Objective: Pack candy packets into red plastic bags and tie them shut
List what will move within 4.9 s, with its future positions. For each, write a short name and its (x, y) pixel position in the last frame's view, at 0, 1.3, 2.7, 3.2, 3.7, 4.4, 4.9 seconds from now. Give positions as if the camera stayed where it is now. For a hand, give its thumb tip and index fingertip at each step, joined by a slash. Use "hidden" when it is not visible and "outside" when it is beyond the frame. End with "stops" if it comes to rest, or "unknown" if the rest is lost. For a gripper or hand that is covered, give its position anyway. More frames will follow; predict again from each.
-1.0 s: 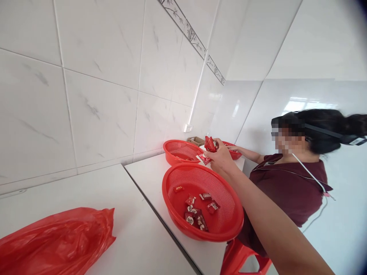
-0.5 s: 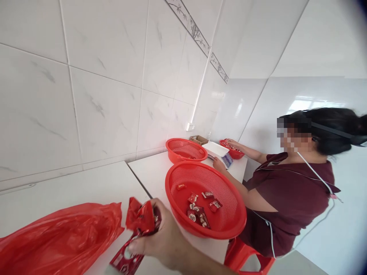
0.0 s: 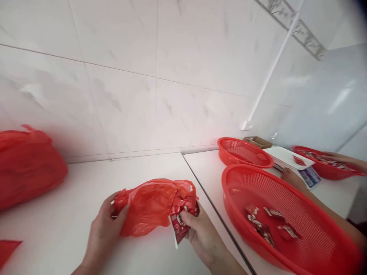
red plastic bag: (154, 206) (151, 211) hidden hidden (159, 207) (156, 207) (159, 198)
handful of red candy packets: (182, 216) (158, 207) stops
few dark red candy packets: (281, 223) (281, 223) (246, 186) (222, 183) (189, 179) (167, 186) (167, 186)
left hand: (129, 202)/(120, 193) (129, 210)/(131, 192) unknown
right hand: (183, 212)/(182, 199) (166, 183)/(169, 169) (249, 191)/(250, 188) unknown

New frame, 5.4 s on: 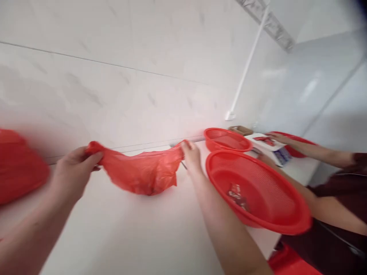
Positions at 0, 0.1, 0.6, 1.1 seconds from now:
red plastic bag: (143, 172) (139, 168) (141, 173) (145, 194)
left hand: (102, 156)/(102, 153) (94, 145)/(94, 143) (97, 146)/(90, 146) (138, 149)/(131, 153)
right hand: (182, 144)/(180, 147) (184, 135)/(182, 139) (185, 133)/(186, 137) (139, 158)/(133, 155)

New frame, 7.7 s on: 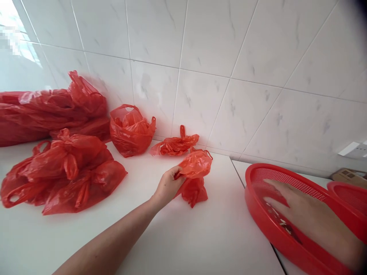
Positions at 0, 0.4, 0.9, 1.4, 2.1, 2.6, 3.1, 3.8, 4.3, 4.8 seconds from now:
empty red plastic bag: (194, 164) (167, 152) (165, 146) stops
red plastic bag: (194, 191) (192, 185) (206, 181) (199, 178) (196, 182) (203, 192) (206, 194) (201, 193) (205, 194) (199, 191)
left hand: (188, 175)/(186, 178) (159, 147)/(159, 146) (197, 186)/(191, 162) (183, 177)/(181, 175) (170, 174)/(171, 171) (180, 171)/(178, 167) (186, 198)/(195, 194) (169, 189)/(173, 190) (172, 178)/(171, 175) (184, 198)/(195, 178)
right hand: (268, 198)/(266, 186) (197, 200)/(196, 183) (213, 198)/(208, 185) (222, 187)/(224, 187) (232, 185)/(230, 181) unknown

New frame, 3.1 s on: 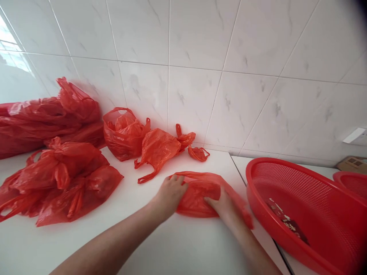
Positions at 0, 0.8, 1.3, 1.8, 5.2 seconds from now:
red plastic bag: (204, 195) (197, 195) (202, 196) (196, 193) (206, 199)
left hand: (183, 201)/(192, 196) (164, 193)/(168, 194) (167, 181)/(165, 178) (181, 201)/(192, 180) (176, 203)/(178, 183)

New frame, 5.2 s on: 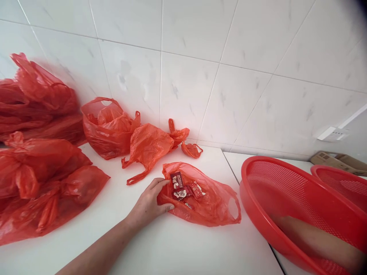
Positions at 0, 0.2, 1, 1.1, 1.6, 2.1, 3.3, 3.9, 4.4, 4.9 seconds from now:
red plastic bag: (201, 197) (200, 196) (191, 196) (192, 196) (195, 184) (196, 184) (203, 199) (205, 195) (206, 203) (139, 179)
few dark red candy packets: hidden (277, 194) (189, 193) (189, 193) (189, 193) hidden hidden hidden hidden hidden
left hand: (171, 203)/(172, 181) (171, 204)/(172, 181) (165, 188)/(167, 177) (164, 182)/(165, 175) (165, 157)/(162, 149) (166, 139)/(162, 139) (196, 167)/(191, 173) (189, 209)/(185, 214) (211, 239)/(211, 184) unknown

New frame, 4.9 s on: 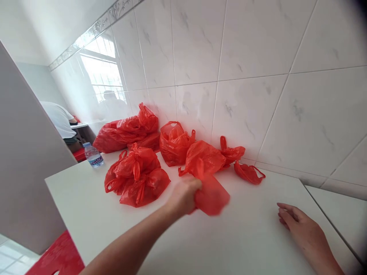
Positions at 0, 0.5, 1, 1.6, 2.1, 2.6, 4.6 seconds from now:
red plastic bag: (193, 187) (156, 159) (160, 157) stops
red plastic bag: (249, 173) (249, 173) (249, 173) (238, 207) (280, 198) (246, 208) (245, 223)
right hand: (280, 210)/(277, 206) (279, 210)/(275, 206) (242, 189)/(252, 176) (246, 209)/(247, 204) (289, 202)/(287, 204) (258, 202)/(252, 202) (262, 210)/(264, 214)

